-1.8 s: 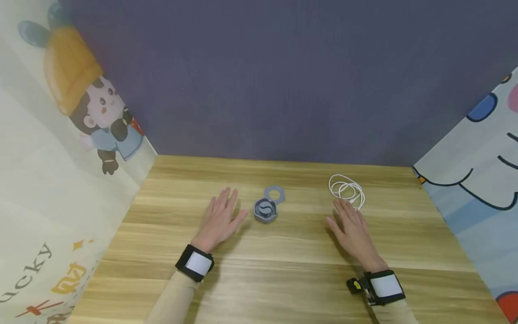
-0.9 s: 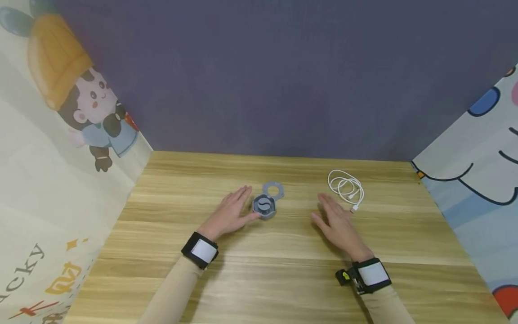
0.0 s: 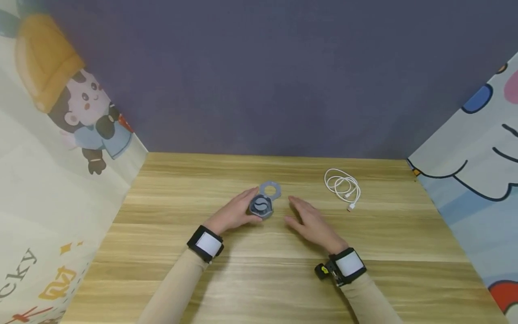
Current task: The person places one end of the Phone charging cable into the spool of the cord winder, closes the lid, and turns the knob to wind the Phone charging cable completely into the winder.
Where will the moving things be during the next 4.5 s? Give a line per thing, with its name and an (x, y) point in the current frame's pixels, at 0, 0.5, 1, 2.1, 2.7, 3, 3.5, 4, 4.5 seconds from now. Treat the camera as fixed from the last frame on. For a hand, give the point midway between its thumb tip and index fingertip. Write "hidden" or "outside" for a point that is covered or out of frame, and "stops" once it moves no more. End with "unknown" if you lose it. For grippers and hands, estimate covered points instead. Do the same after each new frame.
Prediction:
gray hexagonal cord winder: (261, 205) (261, 206) (265, 207) (275, 213) stops
left hand: (262, 204) (263, 205) (266, 206) (276, 215) stops
right hand: (290, 209) (277, 209) (271, 210) (281, 215) (286, 214) (278, 212) (274, 213) stops

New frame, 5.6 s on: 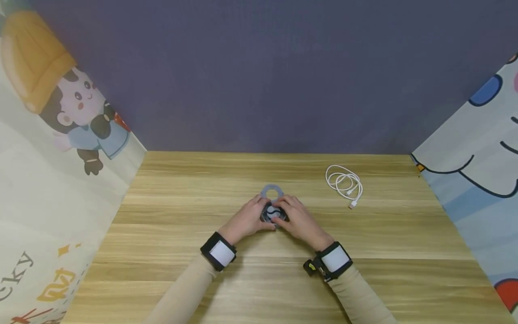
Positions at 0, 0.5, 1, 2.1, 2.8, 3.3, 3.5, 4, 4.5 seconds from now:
white phone charging cable: (344, 184) (344, 184) (344, 184) (344, 184) (344, 176) (342, 174) (342, 172) (338, 168) (331, 169)
left hand: (276, 215) (276, 214) (272, 216) (273, 217) (275, 220) (273, 218) (273, 217) (275, 215) (283, 204)
right hand: (274, 213) (274, 213) (276, 212) (325, 186) (338, 186) (346, 179) (351, 170) (353, 154) (350, 149)

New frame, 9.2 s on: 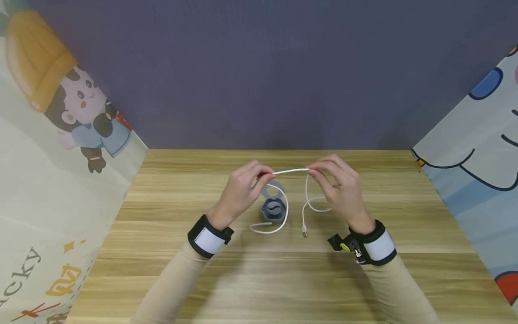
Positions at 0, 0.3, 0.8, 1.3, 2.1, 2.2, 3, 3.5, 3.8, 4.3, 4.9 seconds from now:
white phone charging cable: (291, 171) (292, 171) (294, 173) (298, 174) (306, 176) (306, 175) (314, 175) (318, 174) (318, 172) (316, 178) (316, 192)
left hand: (275, 176) (271, 178) (262, 180) (256, 182) (248, 183) (248, 183) (241, 184) (240, 185) (242, 184) (252, 186) (262, 188)
right hand: (311, 169) (320, 168) (332, 172) (347, 175) (364, 175) (365, 175) (380, 173) (389, 172) (385, 174) (367, 187) (344, 187)

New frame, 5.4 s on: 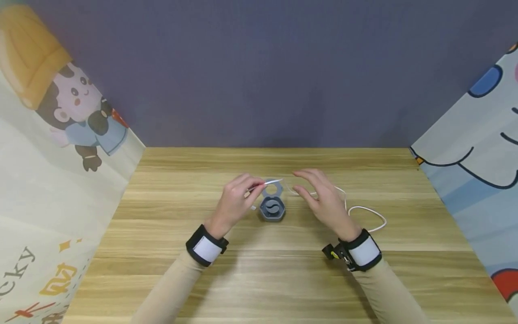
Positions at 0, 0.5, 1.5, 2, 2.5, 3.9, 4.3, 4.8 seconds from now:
left hand: (267, 186) (273, 186) (268, 193) (264, 194) (264, 195) (273, 204) stops
right hand: (297, 181) (272, 184) (282, 192) (291, 191) (299, 191) (281, 204) stops

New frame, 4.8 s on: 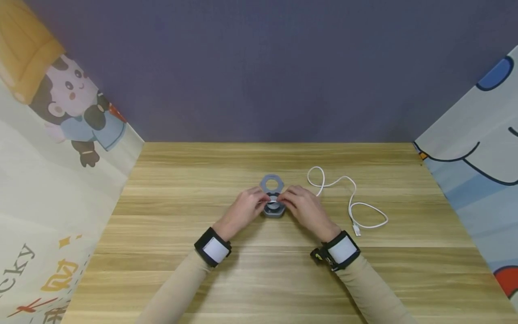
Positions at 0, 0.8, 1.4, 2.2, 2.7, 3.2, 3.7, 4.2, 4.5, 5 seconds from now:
right hand: (282, 202) (280, 201) (281, 200) (286, 204) (286, 205) (286, 204) (286, 207) (285, 204) (273, 206) (273, 209)

